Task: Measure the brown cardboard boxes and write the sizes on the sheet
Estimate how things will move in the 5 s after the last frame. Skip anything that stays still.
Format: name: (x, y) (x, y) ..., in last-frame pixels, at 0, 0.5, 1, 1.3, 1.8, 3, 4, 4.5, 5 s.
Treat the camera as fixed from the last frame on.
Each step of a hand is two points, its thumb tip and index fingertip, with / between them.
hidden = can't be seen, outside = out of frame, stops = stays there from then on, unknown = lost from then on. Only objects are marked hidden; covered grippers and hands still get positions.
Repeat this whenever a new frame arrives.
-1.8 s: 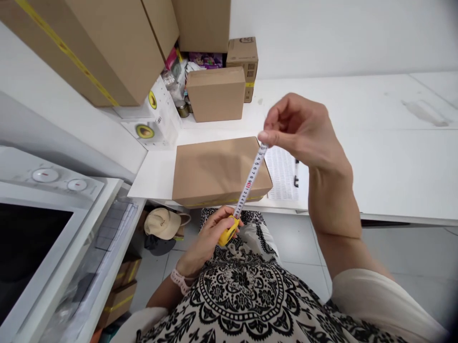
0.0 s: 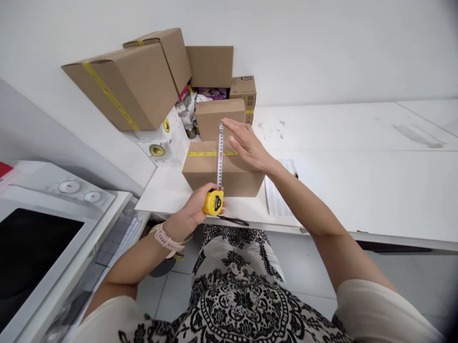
yellow tape measure: (214, 202) (217, 194) (225, 199) (226, 198) (226, 198) (277, 189) (265, 185) stops
black and clear pen: (296, 175) hidden hidden hidden hidden (300, 186) (324, 182) (325, 177) (325, 175)
left hand: (218, 187)/(222, 189) (222, 177)/(224, 179) (227, 179)/(230, 181) (228, 178)/(230, 179) (228, 178)/(230, 179) (279, 195)/(283, 189) (295, 194)/(296, 184) stops
right hand: (230, 138)/(218, 123) (228, 141)/(220, 138) (231, 140)/(223, 132) (230, 137)/(224, 134) (227, 141)/(221, 138) (298, 184)/(295, 178) (305, 171)/(305, 174) (300, 174)/(304, 177) (303, 178)/(308, 181)

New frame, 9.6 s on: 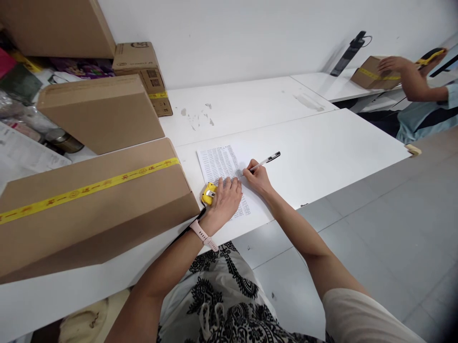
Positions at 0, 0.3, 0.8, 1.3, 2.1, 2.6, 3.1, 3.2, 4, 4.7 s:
yellow tape measure: (209, 194) (209, 195) (209, 194) (209, 194) (209, 194) (209, 194) (205, 226) (204, 229) (191, 333) (190, 324)
black and clear pen: (263, 162) (262, 162) (263, 162) (263, 162) (264, 162) (251, 176) (240, 179) stops
right hand: (245, 171)/(249, 173) (245, 171)/(249, 172) (245, 171)/(250, 173) (246, 171)/(250, 172) (246, 170)/(251, 172) (251, 166)/(242, 163) (257, 167)/(250, 157) (257, 167)/(250, 157) (188, 337)/(200, 314) outside/(183, 313)

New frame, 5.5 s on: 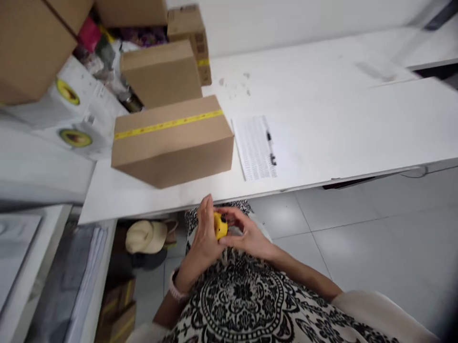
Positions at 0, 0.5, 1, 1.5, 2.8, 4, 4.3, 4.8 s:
yellow tape measure: (220, 226) (215, 231) (180, 235) (122, 204) (106, 159) (109, 136) (105, 140) (108, 142)
long brown cardboard box with yellow tape: (173, 141) (173, 141) (173, 141) (173, 141) (189, 138) (178, 138) stops
left hand: (230, 230)/(209, 199) (226, 234)/(204, 205) (193, 234)/(196, 218) (138, 200)/(133, 187) unknown
right hand: (218, 247)/(217, 213) (221, 234)/(216, 215) (269, 171)/(266, 177) (236, 159)/(236, 157) (230, 119)/(238, 126) (219, 109)/(222, 108) stops

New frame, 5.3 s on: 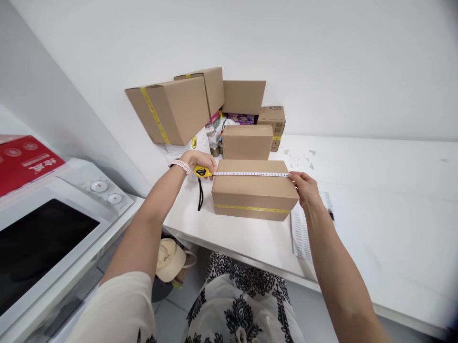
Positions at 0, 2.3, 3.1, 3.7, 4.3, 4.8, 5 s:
yellow tape measure: (203, 171) (259, 233) (254, 229) (255, 230) (251, 225) (225, 236) (205, 219)
left hand: (214, 177)/(213, 175) (260, 210)/(264, 205) (262, 212)/(257, 200) (264, 214)/(258, 201) (262, 209)/(256, 203) (236, 224)/(229, 222) (210, 206)/(203, 206)
right hand: (287, 176)/(290, 176) (260, 163)/(264, 159) (259, 162)/(261, 158) (259, 163)/(261, 160) (262, 155)/(262, 154) (321, 206)/(320, 189) (310, 212)/(307, 202)

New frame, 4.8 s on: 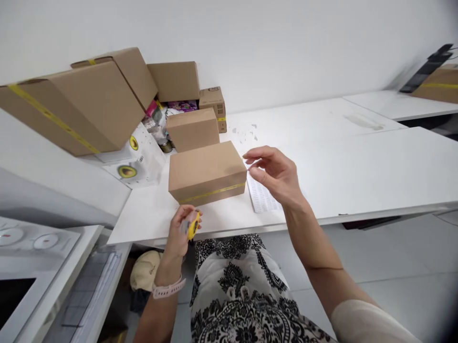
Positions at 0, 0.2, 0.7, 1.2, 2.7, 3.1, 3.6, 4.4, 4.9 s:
yellow tape measure: (192, 226) (169, 219) (146, 214) (211, 237) (238, 219) stops
long brown cardboard box with yellow tape: (208, 172) (208, 172) (210, 178) (210, 186) stops
left hand: (198, 212)/(193, 212) (171, 205)/(164, 208) (150, 196)/(148, 198) (218, 212)/(215, 217) (235, 196)/(237, 195) (238, 198)/(237, 193) stops
right hand: (249, 171)/(247, 158) (255, 178)/(252, 171) (251, 181)/(253, 168) (221, 152)/(216, 114) (213, 155)/(218, 154) stops

